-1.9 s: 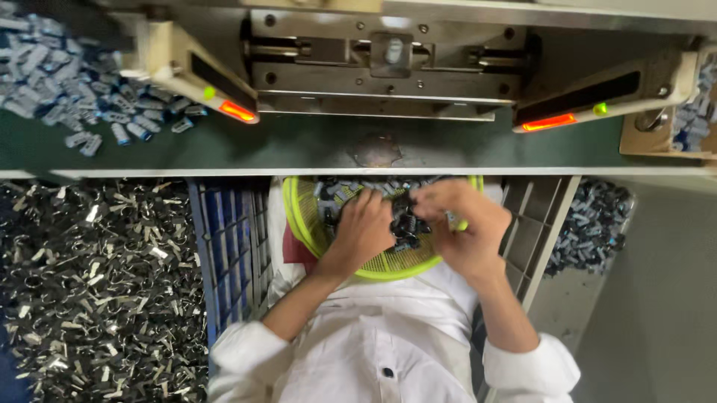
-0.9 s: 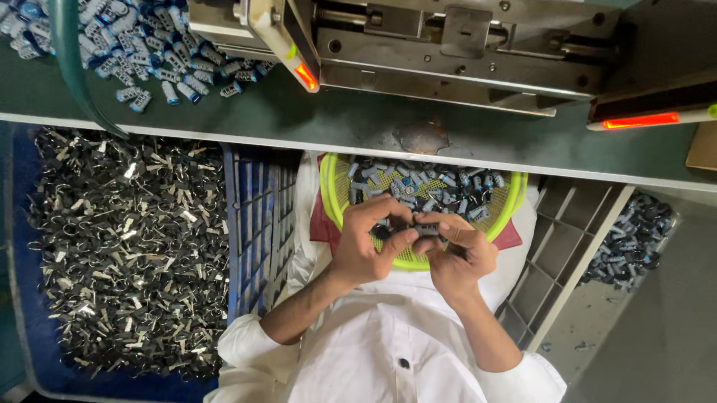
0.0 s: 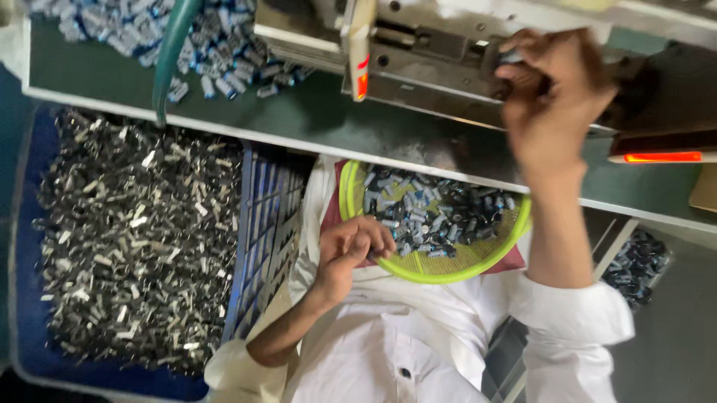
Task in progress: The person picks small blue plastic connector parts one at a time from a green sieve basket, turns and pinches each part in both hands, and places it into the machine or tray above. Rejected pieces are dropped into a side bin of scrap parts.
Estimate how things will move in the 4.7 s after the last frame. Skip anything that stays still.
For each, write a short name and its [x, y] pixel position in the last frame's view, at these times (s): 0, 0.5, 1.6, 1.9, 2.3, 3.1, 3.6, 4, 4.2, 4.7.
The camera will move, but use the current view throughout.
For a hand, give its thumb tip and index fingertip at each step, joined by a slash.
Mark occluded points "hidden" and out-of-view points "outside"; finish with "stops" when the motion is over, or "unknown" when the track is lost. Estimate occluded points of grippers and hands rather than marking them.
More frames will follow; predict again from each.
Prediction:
blue and grey connector part: hidden [401, 234] [521, 57] hidden hidden hidden hidden hidden [521, 64] [521, 64]
left hand: [364, 238]/[379, 248] [399, 241]/[391, 227] [221, 100]/[249, 112] unknown
right hand: [527, 53]/[521, 53] [418, 243]/[410, 233] [529, 64]/[535, 64] [513, 77]/[526, 67] [468, 66]/[521, 50] [467, 79]/[532, 53] [462, 70]/[514, 61] unknown

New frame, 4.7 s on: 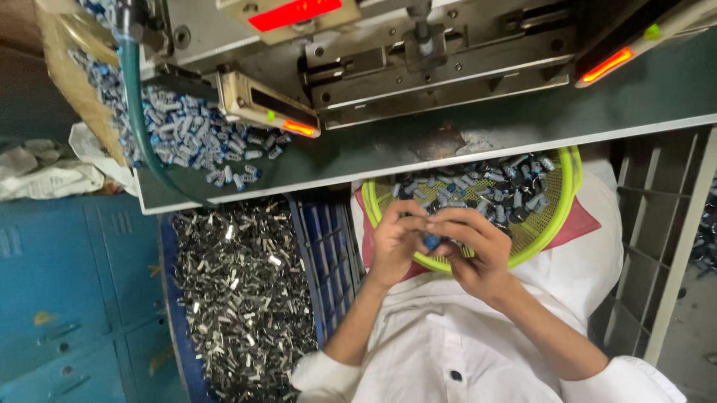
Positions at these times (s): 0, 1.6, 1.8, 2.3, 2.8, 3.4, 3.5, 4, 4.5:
blue and grey connector part: hidden hidden hidden [452, 212] [468, 218] [490, 187] [497, 156] [452, 23] [443, 41]
black metal clip: hidden hidden hidden hidden [433, 238] [378, 242] [391, 246] [372, 227] hidden
left hand: [424, 233]/[423, 209] [422, 237]/[409, 219] [416, 234]/[407, 225] [437, 213]/[437, 204] [443, 236]/[434, 230] [395, 234]/[393, 229] [403, 232]/[405, 230] [379, 222]/[383, 221] [394, 242]/[407, 248]

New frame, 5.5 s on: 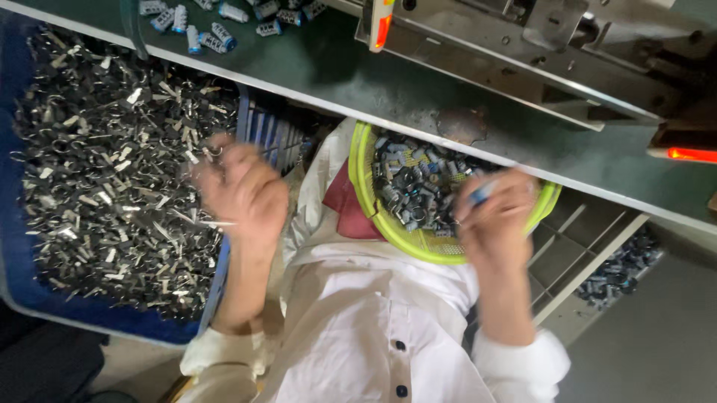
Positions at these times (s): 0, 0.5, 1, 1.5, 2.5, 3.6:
blue and grey connector part: [482, 193] [511, 122] [554, 21] hidden hidden hidden
blue and grey connector part: hidden hidden [423, 221] [463, 218] [435, 227] [555, 134]
left hand: [289, 169]/[278, 152] [393, 203]/[399, 195] [404, 219]/[400, 205] [426, 224]/[430, 210] [411, 242]/[418, 234] [401, 195]/[403, 192]
right hand: [483, 186]/[505, 187] [582, 25]/[577, 25] [421, 229]/[421, 191] [447, 207]/[453, 197] [436, 227]/[451, 221] [552, 133]/[594, 122]

